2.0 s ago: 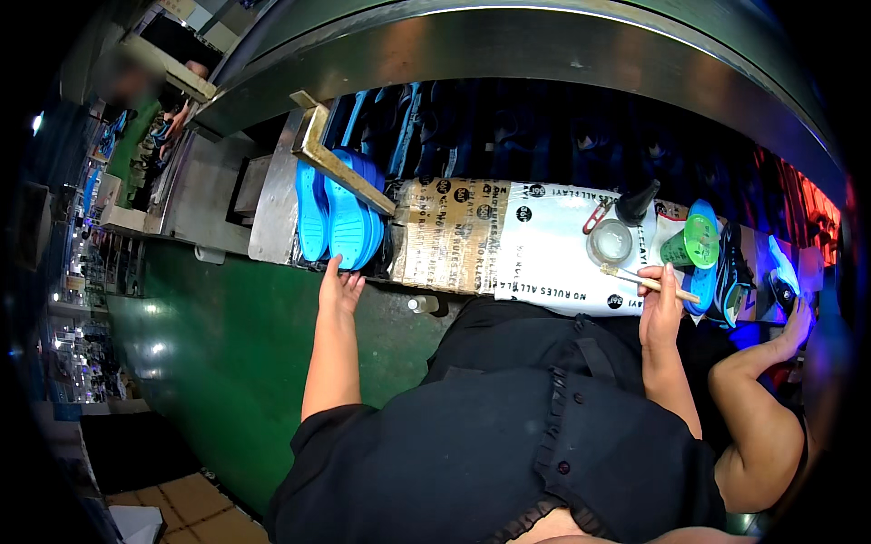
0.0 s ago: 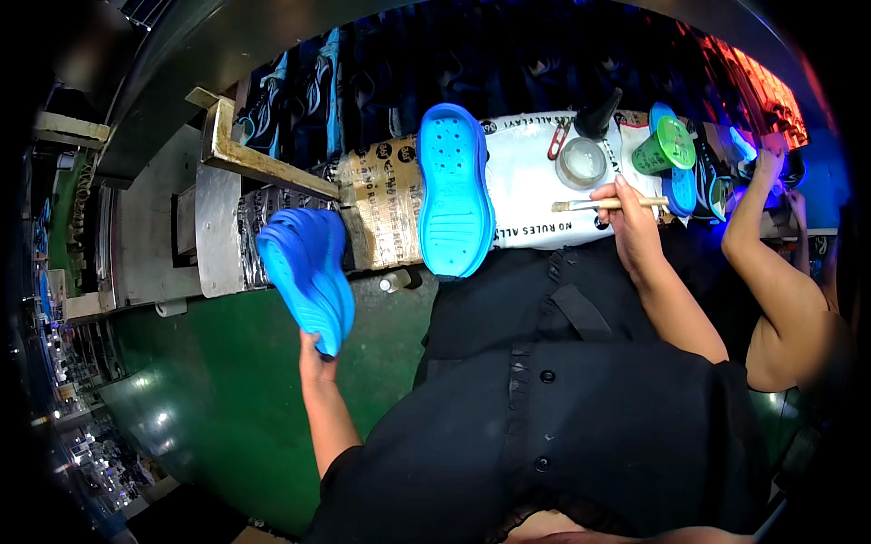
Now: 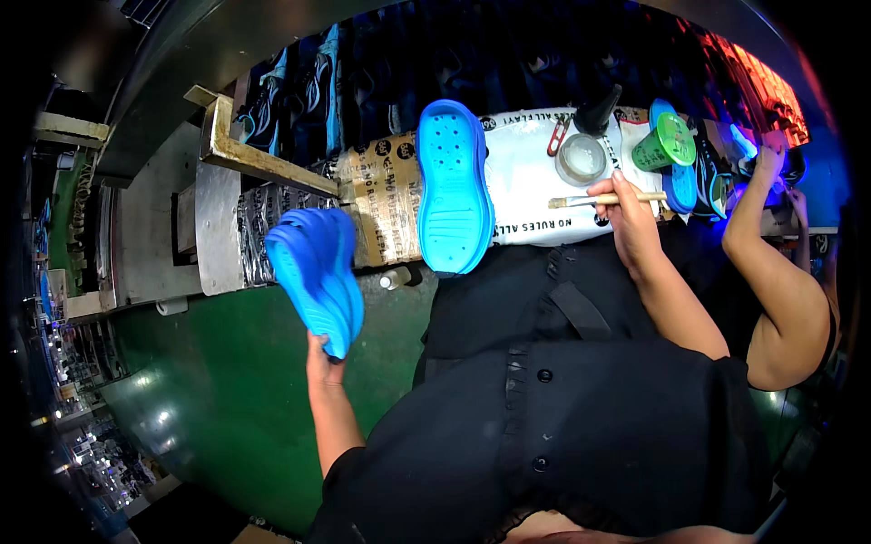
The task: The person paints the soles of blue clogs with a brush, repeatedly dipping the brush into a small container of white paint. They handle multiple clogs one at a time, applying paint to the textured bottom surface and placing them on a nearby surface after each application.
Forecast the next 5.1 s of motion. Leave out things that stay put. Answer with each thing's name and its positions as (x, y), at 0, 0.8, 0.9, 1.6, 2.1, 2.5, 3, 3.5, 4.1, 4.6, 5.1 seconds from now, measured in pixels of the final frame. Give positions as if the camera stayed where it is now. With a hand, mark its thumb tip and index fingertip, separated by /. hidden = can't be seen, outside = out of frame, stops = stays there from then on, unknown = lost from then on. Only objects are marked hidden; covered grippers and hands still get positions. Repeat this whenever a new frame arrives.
wooden-handled brush: (607, 199) (649, 177) (641, 167) (621, 159) (661, 182) (638, 225) (634, 221) (628, 227) (631, 234) (625, 233) (664, 220)
stack of blue clog soles: (316, 279) (513, 152) (529, 187) stops
blue clog sole: hidden hidden hidden (452, 180) (471, 109) (489, 97) (502, 98) (507, 106) (481, 119) (486, 119) (505, 80)
left hand: (324, 337)/(319, 312) (396, 234)/(382, 205) (413, 225)/(403, 205) (429, 229)/(435, 211) (510, 190)/(484, 166) (541, 204)/(521, 181) (542, 208)/(526, 183) (540, 211)/(530, 190) (537, 213)/(530, 197) (534, 212)/(520, 183) (533, 198)/(506, 157)
right hand: (617, 175)/(592, 193) (647, 160)/(631, 168) (632, 149)/(623, 160) (615, 144)/(608, 157) (669, 161)/(644, 170) (623, 211)/(618, 214) (616, 205)/(614, 211) (606, 217)/(611, 220) (609, 224)/(613, 226) (602, 222)/(605, 227) (655, 199)/(646, 211)

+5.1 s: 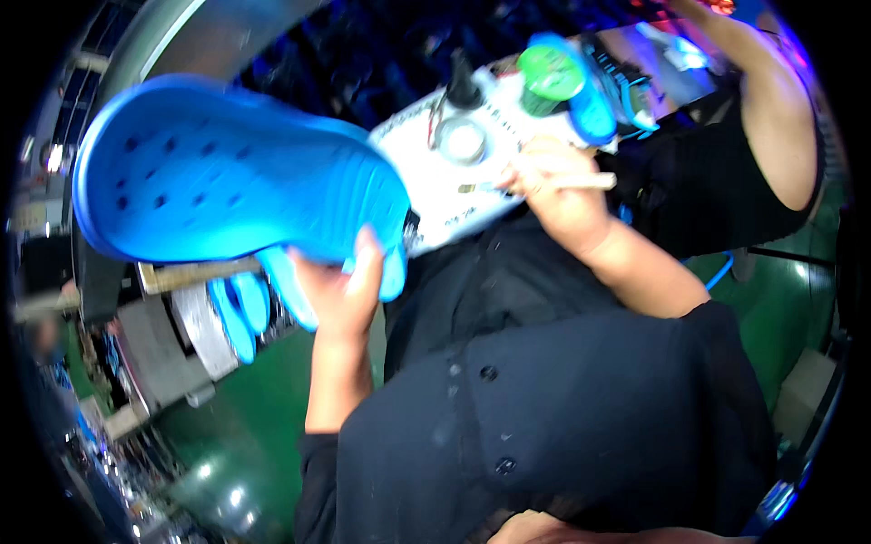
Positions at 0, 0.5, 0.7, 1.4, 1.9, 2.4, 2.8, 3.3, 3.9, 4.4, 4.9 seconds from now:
wooden-handled brush: (538, 182) (588, 168) (605, 171) (516, 171) (532, 163) (497, 207) (502, 203) (503, 208) (516, 206) (550, 186) (611, 175)
blue clog sole: hidden hidden hidden hidden (282, 256) (301, 148) (303, 153) (310, 156) (285, 195) (320, 179) outside
right hand: (512, 166)/(513, 181) (574, 147)/(564, 167) (596, 149)/(583, 167) (501, 155)/(492, 174) (521, 137)/(510, 161) (465, 193)/(471, 210) (473, 189)/(481, 204) (475, 205)/(483, 208) (489, 200)/(495, 204) (521, 170)/(522, 183) (597, 152)/(582, 170)

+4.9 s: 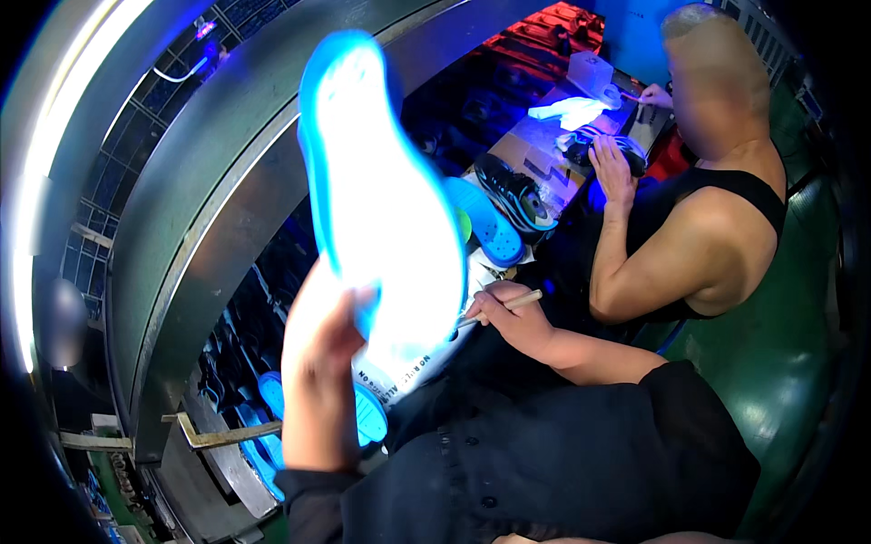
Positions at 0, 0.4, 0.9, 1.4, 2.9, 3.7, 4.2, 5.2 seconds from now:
wooden-handled brush: (498, 307) (498, 303) (460, 313) (407, 299) (425, 357) (424, 360) (415, 377) (482, 313)
blue clog sole: hidden hidden hidden (335, 402) (295, 368) (300, 373) (296, 376) (298, 351)
left hand: (364, 263)/(373, 222) (367, 167)/(407, 155) (352, 425)/(333, 415) (338, 428)/(345, 414) (364, 386)/(337, 377) (365, 389)/(349, 382) (364, 389)/(348, 382) (320, 419)/(307, 355)
right hand: (477, 298)/(475, 314) (486, 291)/(480, 309) (441, 310)/(437, 323) (392, 306)/(402, 304) (405, 356)/(412, 358) (401, 362)/(412, 360) (393, 383)/(405, 377) (467, 297)/(463, 317)

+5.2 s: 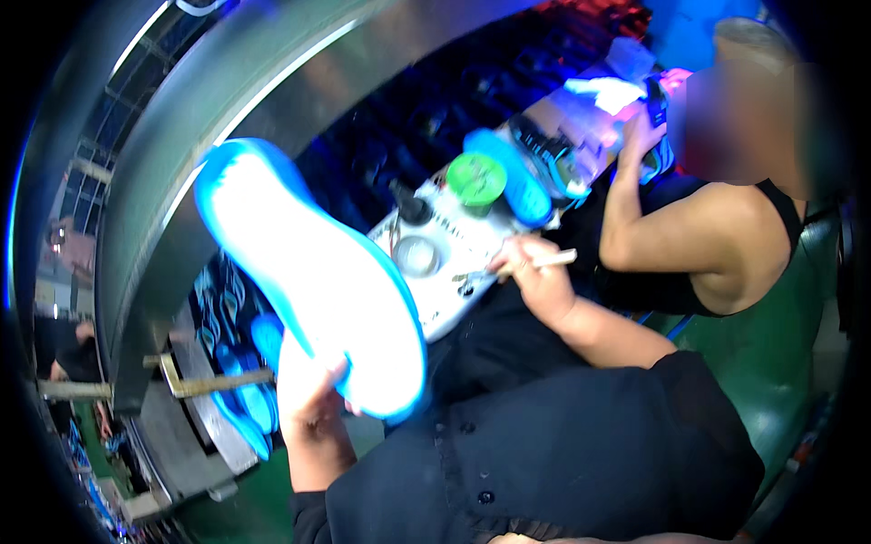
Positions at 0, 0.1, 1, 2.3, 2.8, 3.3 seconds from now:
wooden-handled brush: (517, 267) (532, 262) (479, 272) (449, 305) (461, 297) (452, 313)
blue clog sole: (320, 279) (391, 214) hidden hidden hidden hidden
left hand: (339, 361)/(326, 286) (386, 297)/(377, 216) (300, 396)/(280, 387) (371, 333)/(353, 319) (373, 334)/(355, 323) (376, 337)/(362, 328)
right hand: (506, 247)/(496, 269) (512, 247)/(503, 267) (469, 255)/(462, 275) (427, 302)/(435, 307) (436, 294)/(444, 299) (428, 311)/(436, 314)

